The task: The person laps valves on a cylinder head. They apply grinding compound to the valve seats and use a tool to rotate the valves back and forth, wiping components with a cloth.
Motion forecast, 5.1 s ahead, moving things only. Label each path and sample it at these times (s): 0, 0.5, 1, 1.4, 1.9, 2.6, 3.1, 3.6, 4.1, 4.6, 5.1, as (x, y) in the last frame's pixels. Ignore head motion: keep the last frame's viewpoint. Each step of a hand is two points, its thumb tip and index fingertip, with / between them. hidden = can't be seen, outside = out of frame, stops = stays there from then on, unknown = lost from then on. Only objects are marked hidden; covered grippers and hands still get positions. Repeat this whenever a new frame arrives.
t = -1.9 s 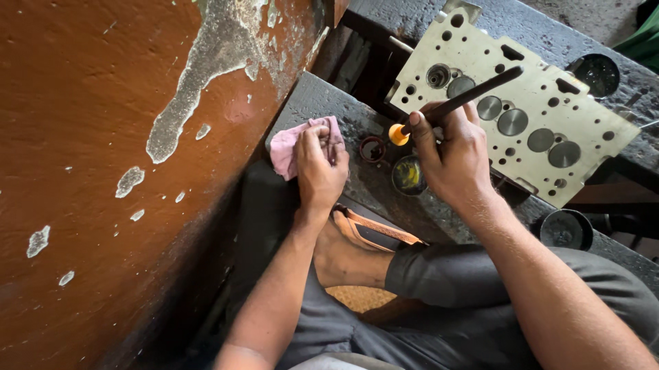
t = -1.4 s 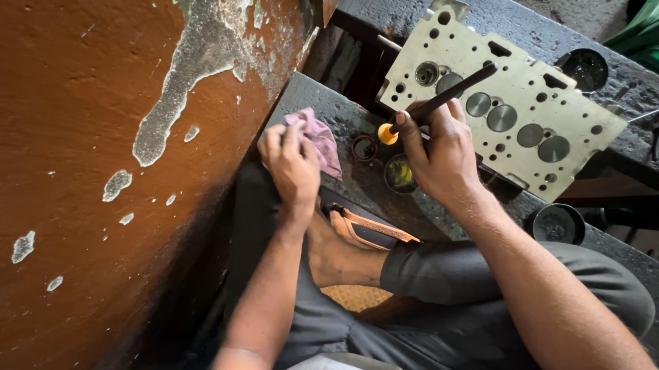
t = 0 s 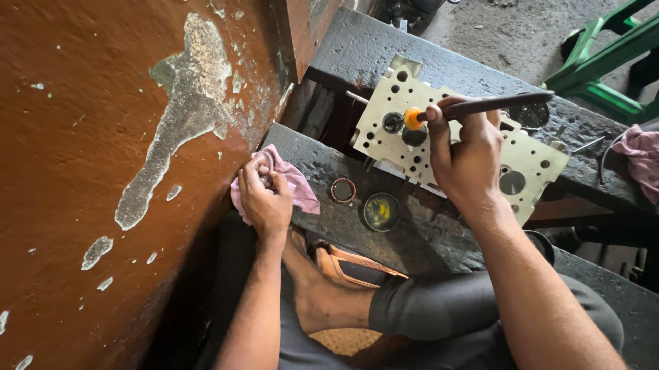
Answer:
valve lapping stick with orange suction cup: (476, 106) (433, 103) (406, 112) (412, 116) (411, 118) (409, 124) (398, 128) (390, 127) (395, 117) (396, 114) (411, 124)
pink cloth: (280, 185) (272, 188) (272, 188) (272, 188) (272, 188) (272, 188) (272, 188) (276, 197) (260, 186) (269, 181) (282, 181)
round black dish: (541, 246) (541, 246) (545, 247) (548, 247) (533, 237) (510, 220) (308, 149) (310, 156) stops
left hand: (273, 173)/(263, 159) (348, 213)/(342, 206) (523, 263)/(544, 255) (548, 265)/(580, 251) (569, 254)/(606, 229) (513, 245)/(500, 201) (312, 178)/(297, 116) (268, 202)/(263, 183) (267, 180)/(256, 165) (268, 181)/(254, 171) (297, 179)/(275, 155)
right hand: (431, 112)/(444, 107) (411, 115)/(419, 112) (400, 120)/(397, 88) (408, 112)/(402, 86) (408, 115)/(396, 90) (440, 121)/(439, 76) (397, 120)/(388, 104) (399, 108)/(391, 106) (404, 105)/(403, 100) (399, 104)/(417, 102) (410, 42)/(403, 99)

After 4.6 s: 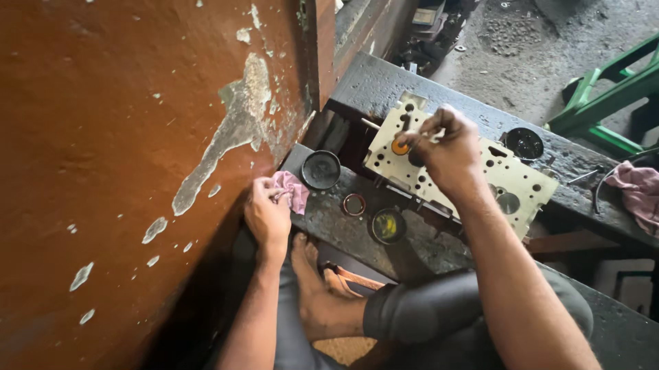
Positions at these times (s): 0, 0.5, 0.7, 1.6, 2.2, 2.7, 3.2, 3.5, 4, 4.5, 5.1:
valve lapping stick with orange suction cup: (405, 134) (418, 141) (425, 137) (424, 141) (423, 143) (421, 149) (420, 140) (421, 137) (423, 131) (423, 140) (425, 139)
pink cloth: (287, 191) (302, 188) (300, 193) stops
left hand: (284, 193)/(273, 183) (314, 189)/(296, 166) (390, 170)/(360, 129) (462, 116)/(442, 60) (471, 158)/(444, 96) (475, 161)/(447, 94) (417, 69)/(427, 34) (458, 137)/(450, 86) (411, 83)/(414, 52) (430, 92)/(416, 47) (471, 171)/(435, 111)
right hand: (407, 126)/(423, 124) (418, 75)/(411, 121) (480, 58)/(431, 97) (459, 91)/(476, 63) (480, 80)/(485, 53) (490, 77)/(501, 55) (443, 120)/(454, 93) (490, 72)/(498, 53) (443, 114)/(452, 89) (438, 124)/(444, 98) (475, 68)/(484, 43)

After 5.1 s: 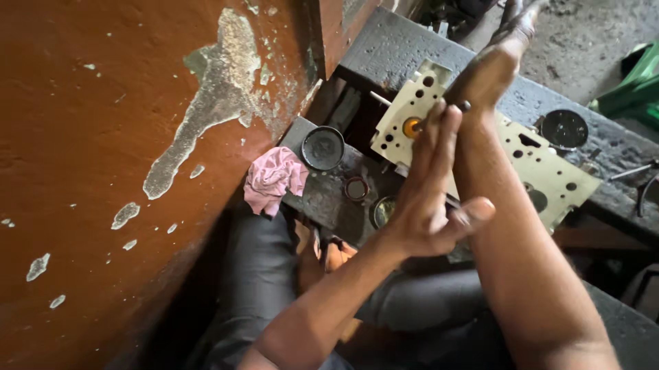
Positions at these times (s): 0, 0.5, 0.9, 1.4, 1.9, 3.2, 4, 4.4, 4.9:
valve lapping stick with orange suction cup: (427, 122) (423, 127) (420, 130) (405, 126) (411, 128) (428, 118) (431, 118) (413, 128) (423, 105)
left hand: (471, 169)/(437, 92) (431, 125)/(424, 61) (405, 184)/(391, 125) (264, 148)/(279, 125) (288, 151)/(305, 125) (426, 53)/(439, 1) (411, 221)/(388, 183) (387, 248)/(381, 213) (399, 253)/(391, 224)
right hand: (501, 35)/(519, 1) (431, 78)/(477, 45) (521, 14)/outside (425, 71)/(434, 112) (409, 89)/(424, 119) (463, 79)/(453, 61) unknown

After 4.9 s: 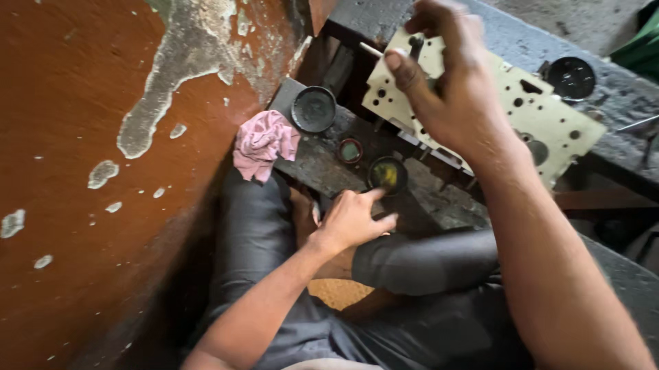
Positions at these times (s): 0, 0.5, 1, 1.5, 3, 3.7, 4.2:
valve lapping stick with orange suction cup: (414, 51) (415, 56) (409, 72) (407, 78) (412, 60) (413, 66) (414, 79)
pink cloth: (265, 144) (265, 144) (265, 144) (265, 144) (257, 142) (260, 139) (241, 129)
left hand: (395, 217)/(387, 190) (396, 217)/(388, 190) (398, 224)/(389, 196) (384, 122)/(387, 77) (298, 140)/(274, 116) (306, 141)/(272, 122) (458, 117)/(444, 11)
right hand: (409, 57)/(421, 35) (408, 58)/(418, 27) (412, 61)/(421, 34) (424, 64)/(420, 26) (409, 63)/(408, 51) (418, 13)/(403, 39) outside

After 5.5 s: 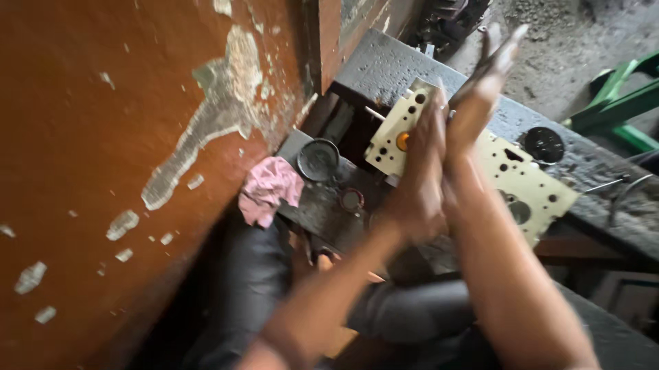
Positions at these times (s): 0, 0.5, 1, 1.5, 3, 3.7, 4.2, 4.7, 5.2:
valve lapping stick with orange suction cup: (408, 140) (420, 149) (422, 151) (417, 146) (422, 148) (420, 151) (417, 161) (416, 160) (423, 156)
left hand: (467, 167)/(438, 86) (404, 65)/(417, 19) (421, 77)/(432, 27) (469, 152)/(447, 82) (424, 65)/(438, 18) (372, 257)/(366, 228) (387, 277)/(392, 249) stops
right hand: (488, 77)/(498, 47) (442, 137)/(452, 105) (453, 125)/(459, 95) (504, 79)/(497, 59) (448, 138)/(453, 107) (418, 156)/(422, 123) (422, 140)/(449, 106) (417, 141)/(420, 127) (425, 140)/(426, 127)

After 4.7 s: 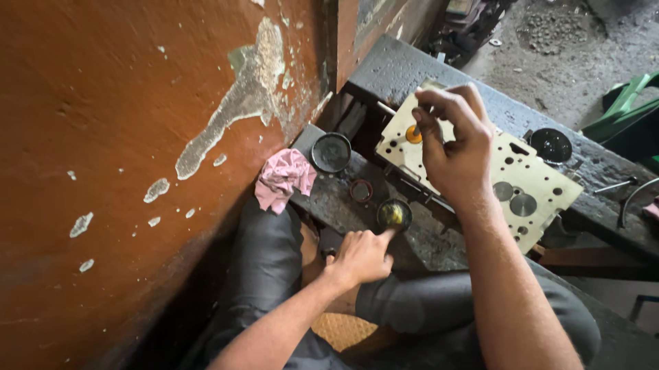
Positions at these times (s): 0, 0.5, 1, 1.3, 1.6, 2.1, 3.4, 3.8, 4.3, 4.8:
valve lapping stick with orange suction cup: (418, 127) (425, 125) (421, 126) (422, 124) (423, 125) (421, 126) (420, 122) (424, 116) (415, 126) hidden
left hand: (386, 256)/(391, 234) (384, 256)/(390, 232) (384, 256)/(387, 235) (386, 256)/(388, 236) (385, 256)/(389, 234) (387, 216)/(388, 177) (394, 160)/(406, 127) (369, 155)/(369, 129) (295, 176)/(284, 174) (433, 71)/(448, 53)
right hand: (419, 110)/(423, 96) (426, 110)/(428, 97) (422, 118)/(421, 94) (423, 115)/(420, 106) (421, 114)/(434, 109) (435, 116)/(424, 107) (419, 101)/(435, 94) (418, 97)/(444, 106) (426, 60)/(428, 116) (492, 61)/(476, 44)

